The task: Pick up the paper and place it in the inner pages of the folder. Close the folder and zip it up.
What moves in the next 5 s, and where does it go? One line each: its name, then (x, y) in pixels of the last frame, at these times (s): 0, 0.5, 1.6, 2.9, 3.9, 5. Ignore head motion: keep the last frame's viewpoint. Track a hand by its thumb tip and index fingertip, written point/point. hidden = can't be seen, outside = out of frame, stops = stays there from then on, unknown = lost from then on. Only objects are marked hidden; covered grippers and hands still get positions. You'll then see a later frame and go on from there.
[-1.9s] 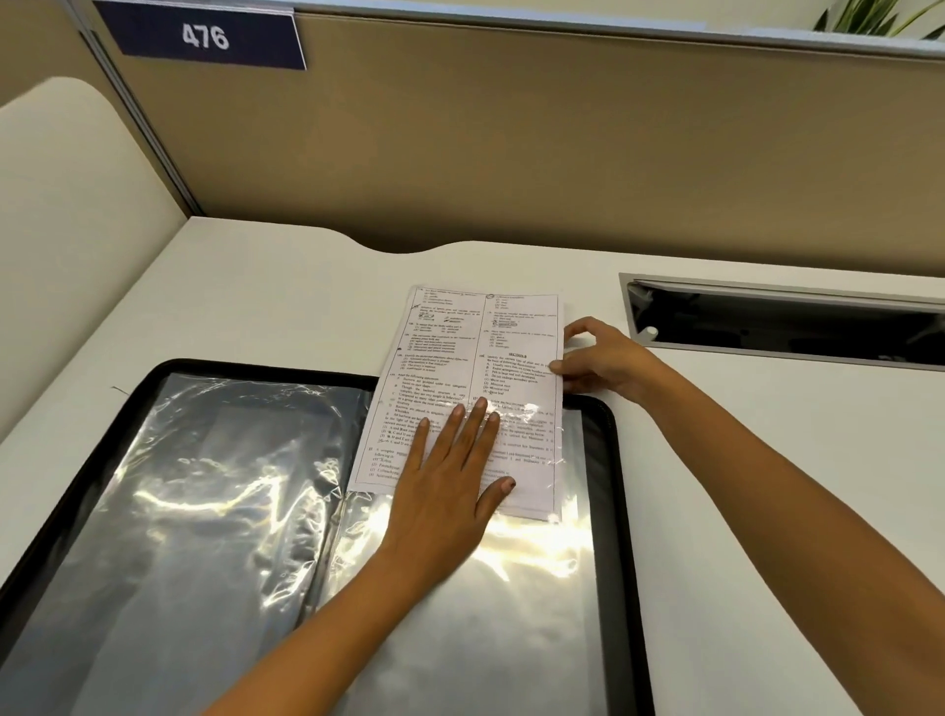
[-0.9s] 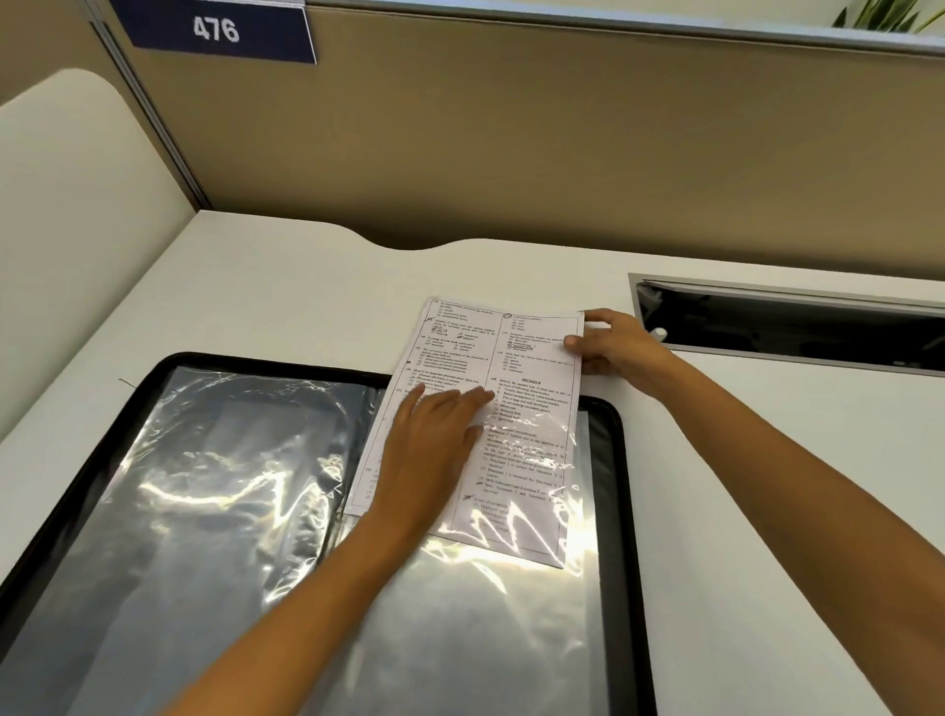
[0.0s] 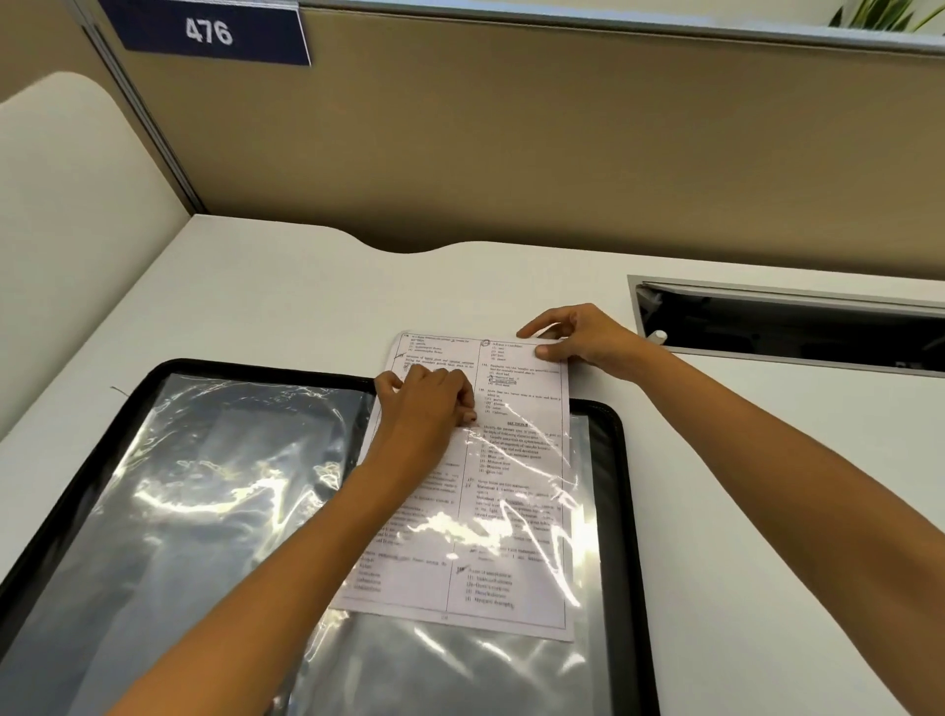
printed paper sheet: (465, 466) (461, 497) (459, 595) (446, 714) outside outside
navy zippered folder: (319, 576) (319, 576) (319, 576) (319, 576) (333, 569) outside
left hand: (468, 400)/(469, 401) (458, 390)/(462, 396) (453, 399)/(460, 402) (442, 542)/(453, 508) outside outside
right hand: (537, 354)/(524, 339) (521, 370)/(503, 359) (492, 397)/(495, 432) (554, 516)/(552, 469) outside/(582, 701) outside

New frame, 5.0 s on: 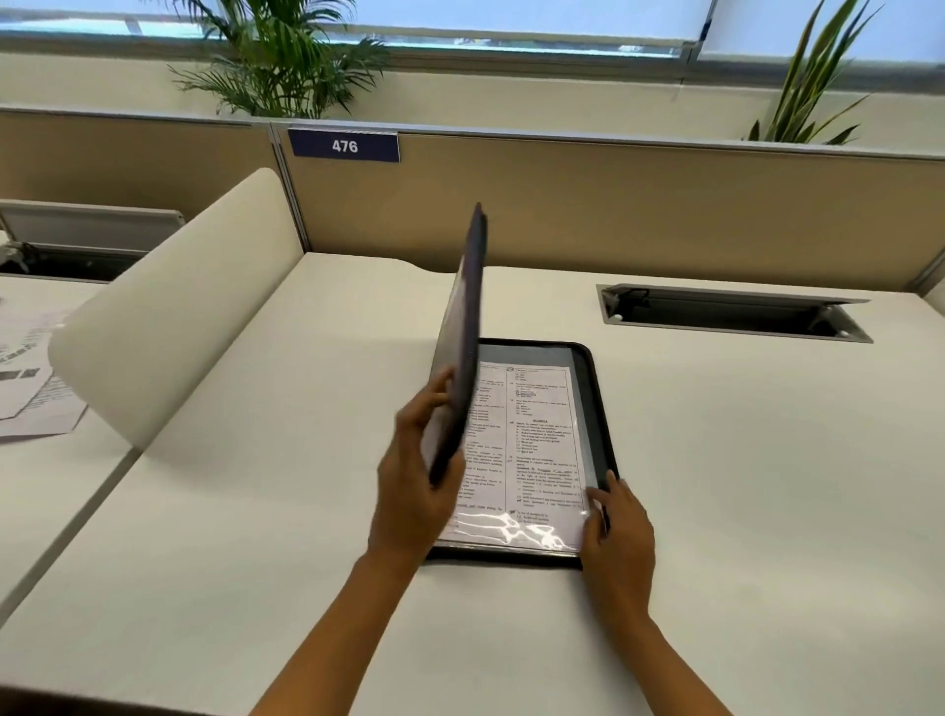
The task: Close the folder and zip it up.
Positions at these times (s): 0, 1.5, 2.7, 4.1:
navy zippered folder: (480, 435) (526, 439) (523, 437) (518, 438)
left hand: (471, 434)/(448, 389) (369, 556)/(401, 542) (365, 556)/(383, 555) (384, 548)/(387, 539)
right hand: (598, 515)/(591, 492) (455, 569)/(447, 564) (468, 596)/(462, 596) (641, 571)/(644, 578)

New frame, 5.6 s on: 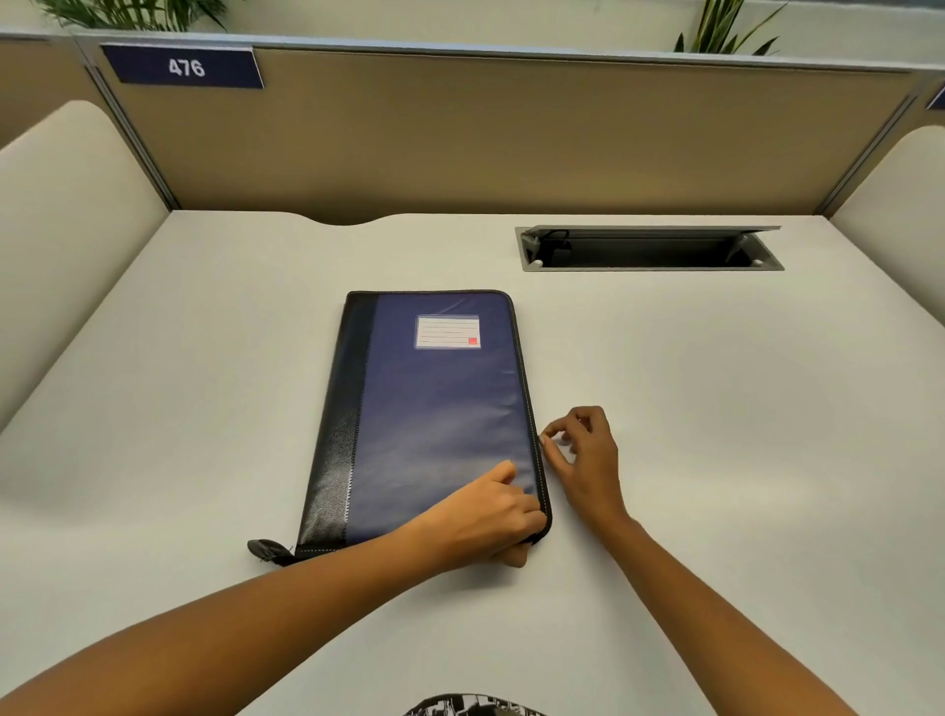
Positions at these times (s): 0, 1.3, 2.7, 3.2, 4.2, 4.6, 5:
left hand: (508, 530)/(504, 531) (525, 407)/(532, 416) (495, 284)/(479, 284) (454, 287)/(443, 285) (341, 290)/(329, 311) (346, 369)/(326, 387) (336, 405)/(325, 426)
right hand: (547, 440)/(548, 436) (527, 336)/(531, 338) (504, 288)/(509, 301) (506, 294)/(511, 308) (505, 299)/(507, 312) (517, 375)/(523, 390) (522, 398)/(526, 408)

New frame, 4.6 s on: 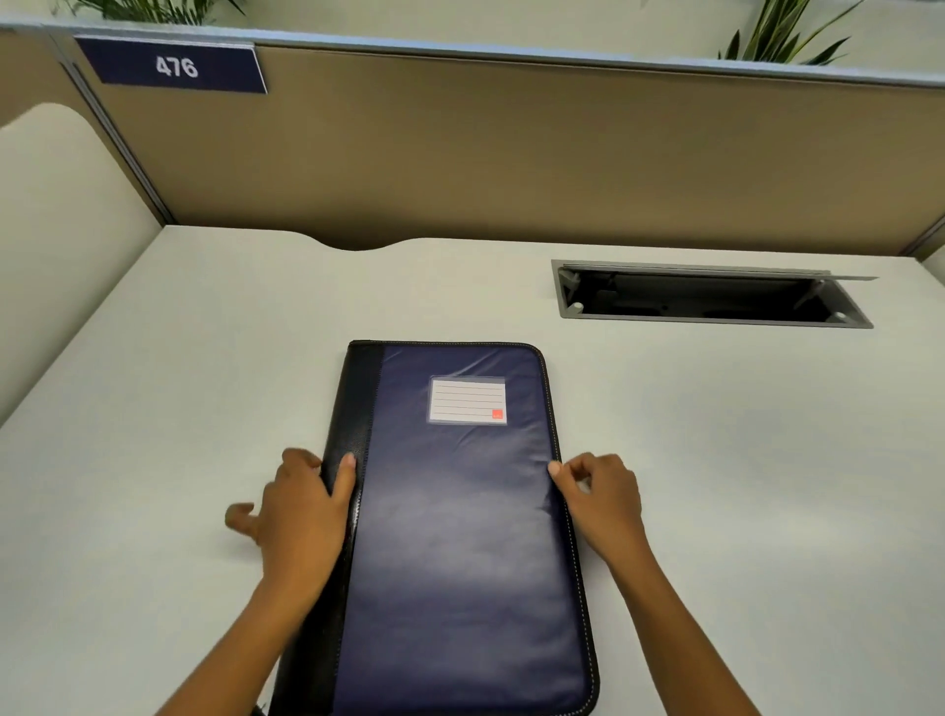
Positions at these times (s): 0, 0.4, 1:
left hand: (343, 453)/(319, 472) (328, 501)/(314, 525) (332, 513)/(312, 495)
right hand: (553, 463)/(559, 480) (558, 493)/(562, 504) (577, 511)/(579, 489)

